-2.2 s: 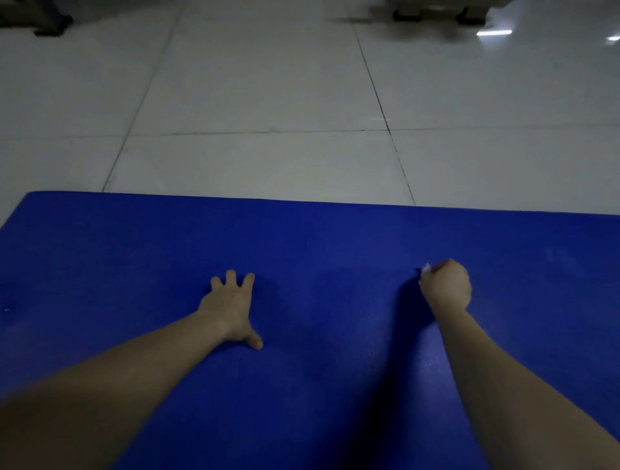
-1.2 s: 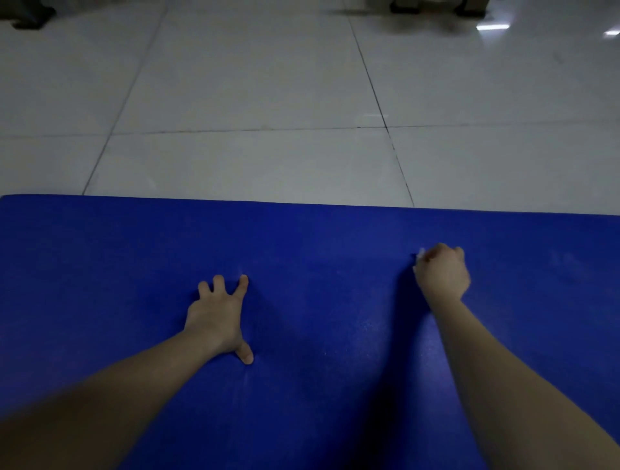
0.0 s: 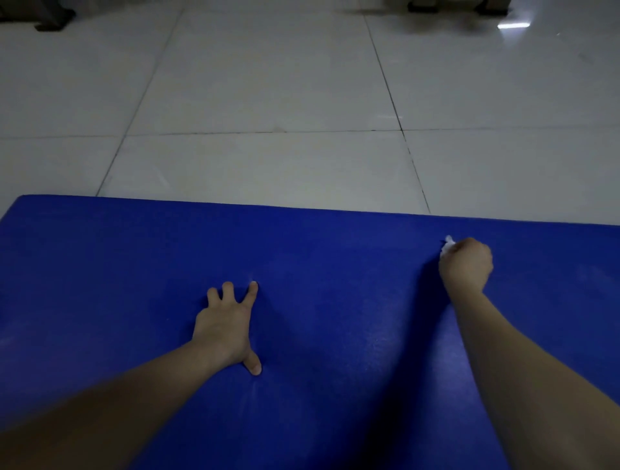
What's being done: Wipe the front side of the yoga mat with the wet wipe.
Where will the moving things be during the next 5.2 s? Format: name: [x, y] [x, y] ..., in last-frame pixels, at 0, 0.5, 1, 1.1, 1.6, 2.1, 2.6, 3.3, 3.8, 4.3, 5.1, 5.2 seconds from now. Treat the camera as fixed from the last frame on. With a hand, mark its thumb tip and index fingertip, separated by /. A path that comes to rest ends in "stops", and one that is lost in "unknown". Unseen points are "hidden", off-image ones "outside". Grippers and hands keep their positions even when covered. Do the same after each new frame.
white wet wipe: [449, 245] [319, 242] [439, 234] [430, 234] [361, 216] [308, 228] [311, 228] [346, 220] [257, 213] [344, 229] [266, 222] [291, 225]
left hand: [264, 373]/[256, 276] [264, 373]/[255, 277] [264, 372]/[254, 275] [264, 373]/[254, 275] [264, 371]/[255, 275] [263, 371]/[253, 275] [279, 317]/[260, 291] [336, 218]/[337, 221] [253, 210]/[246, 223] [348, 224]/[340, 250] [264, 229]/[261, 219] [288, 234]/[288, 217]
right hand: [452, 237]/[453, 263] [326, 242]/[326, 247] [462, 239]/[460, 242] [449, 236]/[448, 240] [367, 222]/[364, 229] [327, 224]/[330, 221] [344, 291]/[374, 261] [342, 289]/[368, 265] [342, 289]/[371, 264] stops

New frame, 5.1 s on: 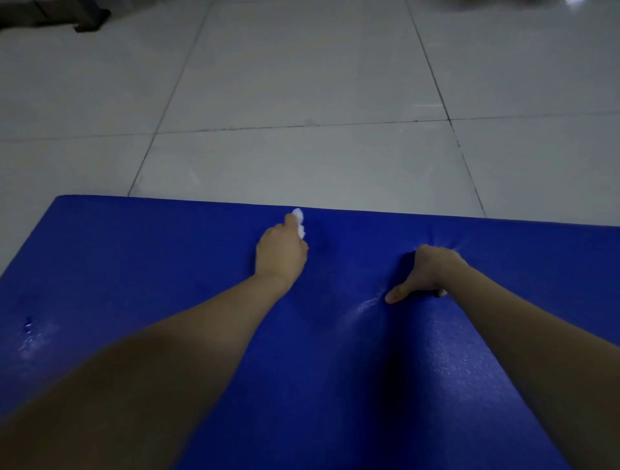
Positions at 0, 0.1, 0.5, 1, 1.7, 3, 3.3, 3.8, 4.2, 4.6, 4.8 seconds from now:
white wet wipe: [298, 223] [326, 226] [367, 254] [274, 246] [334, 272] [283, 291] [254, 290] [380, 325] [240, 329] [319, 339] [380, 352]
left hand: [297, 231]/[293, 220] [323, 237]/[323, 218] [359, 264]/[352, 261] [275, 247]/[267, 254] [327, 288]/[330, 275] [277, 298]/[273, 305] [255, 296]/[251, 307] [377, 335]/[371, 331] [231, 334]/[230, 345] [319, 341]/[311, 351] [384, 366]/[374, 366]
right hand: [385, 301]/[419, 274] [386, 302]/[419, 275] [386, 301]/[419, 271] [384, 301]/[422, 275] [384, 300]/[420, 276] [391, 390]/[416, 332] [394, 390]/[415, 333] [394, 390]/[414, 339] [394, 390]/[419, 338] stops

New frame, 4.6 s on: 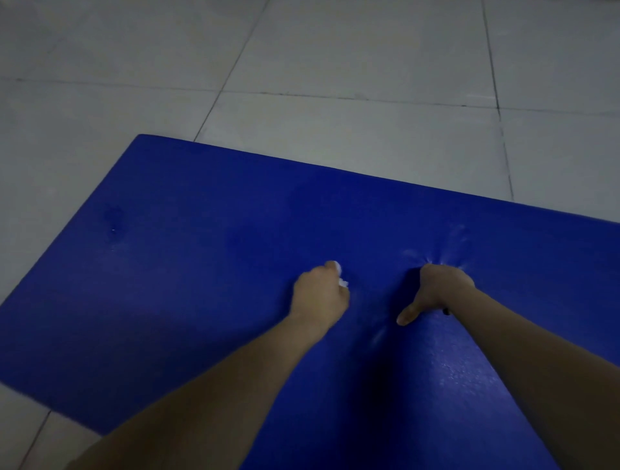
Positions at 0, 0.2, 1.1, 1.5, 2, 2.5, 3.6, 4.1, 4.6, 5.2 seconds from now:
white wet wipe: [340, 276] [390, 295] [284, 288] [380, 341] [267, 295] [335, 334] [313, 346] [355, 379] [254, 343] [380, 440]
left hand: [339, 278]/[332, 284] [392, 306]/[383, 305] [280, 272]/[273, 282] [367, 319]/[370, 316] [257, 282]/[261, 273] [327, 316]/[325, 310] [305, 326]/[302, 336] [353, 374]/[355, 355] [242, 335]/[243, 331] [375, 424]/[380, 399]
right hand: [398, 326]/[424, 289] [396, 324]/[426, 289] [387, 342]/[425, 315] [367, 415]/[405, 357] [367, 412]/[407, 351] [367, 410]/[407, 351] [374, 409]/[406, 360] [386, 407]/[404, 359] [386, 408]/[406, 360] [388, 397]/[406, 357]

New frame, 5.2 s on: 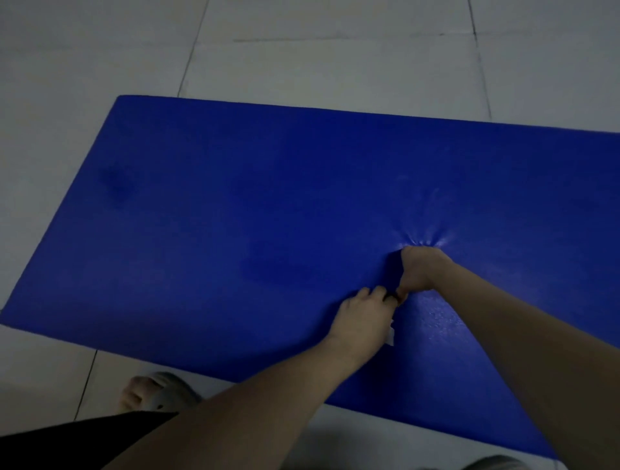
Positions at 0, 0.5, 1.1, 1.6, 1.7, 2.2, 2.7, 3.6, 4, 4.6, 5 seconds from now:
white wet wipe: [389, 332] [258, 289] [373, 325] [270, 311] [253, 309] [390, 358] [302, 339] [394, 394] [317, 367] [313, 351] [394, 410]
left hand: [384, 321]/[386, 303] [253, 285]/[241, 286] [352, 318]/[352, 312] [277, 317]/[261, 305] [260, 311]/[245, 304] [375, 348]/[371, 342] [303, 337]/[292, 329] [377, 380]/[377, 368] [311, 363]/[314, 346] [303, 346]/[301, 344] [385, 397]/[389, 384]
right hand: [393, 300]/[406, 268] [396, 352]/[419, 311] [392, 365]/[421, 315] [391, 371]/[417, 325] [390, 372]/[417, 325] [399, 362]/[419, 325] [391, 368]/[416, 324] stops

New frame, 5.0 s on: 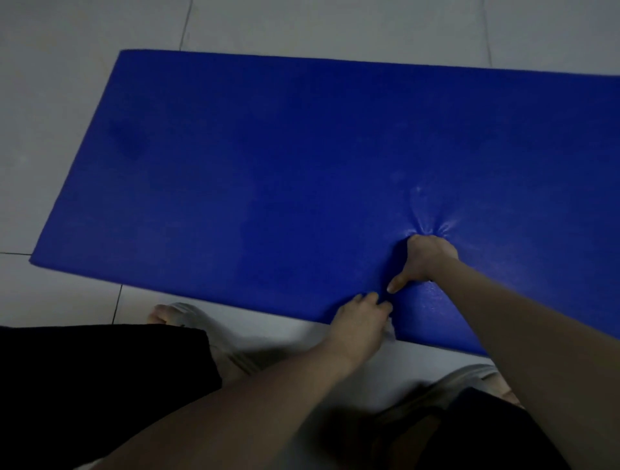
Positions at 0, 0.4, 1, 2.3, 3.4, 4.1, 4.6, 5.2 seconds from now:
white wet wipe: [388, 328] [292, 303] [340, 310] [283, 192] [449, 271] [411, 278] [393, 322] [434, 337]
blue yoga mat: [420, 174] [420, 174] [420, 174] [485, 166] [487, 236] stops
left hand: [380, 318]/[384, 308] [287, 299]/[290, 287] [331, 299]/[334, 292] [275, 203]/[272, 213] [336, 290]/[325, 267] [301, 290]/[308, 280] [305, 341]/[306, 328] [294, 319]/[292, 274]
right hand: [386, 291]/[412, 255] [387, 294]/[413, 256] [385, 291]/[412, 256] [396, 250]/[377, 210] [446, 256]/[463, 263] [414, 273]/[425, 268] [388, 316]/[398, 324] [435, 321]/[458, 338]

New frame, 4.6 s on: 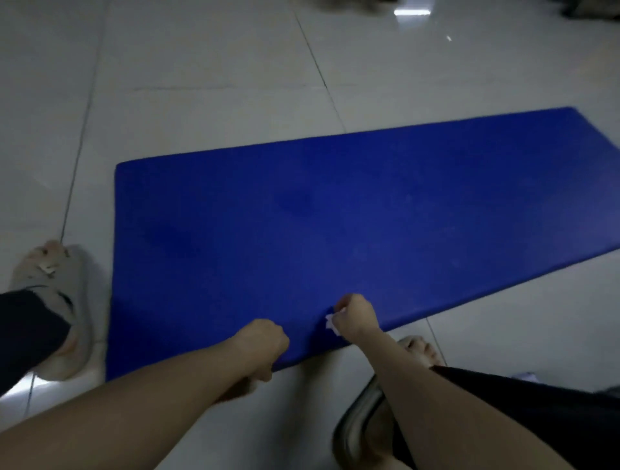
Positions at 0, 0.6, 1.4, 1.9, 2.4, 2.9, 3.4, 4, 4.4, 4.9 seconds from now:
white wet wipe: [334, 321] [366, 324] [361, 332] [368, 347] [281, 388] [373, 325] [272, 373] [359, 311] [257, 360] [364, 291]
left hand: [267, 363]/[265, 352] [251, 349]/[239, 312] [246, 366]/[246, 328] stops
right hand: [329, 318]/[338, 321] [363, 311]/[381, 319] [359, 335]/[364, 331] [370, 344]/[374, 356] [284, 379]/[284, 381] [375, 325]/[380, 324] [274, 369]/[279, 368] [363, 313]/[369, 308] [259, 359]/[266, 353] [366, 292]/[374, 291]

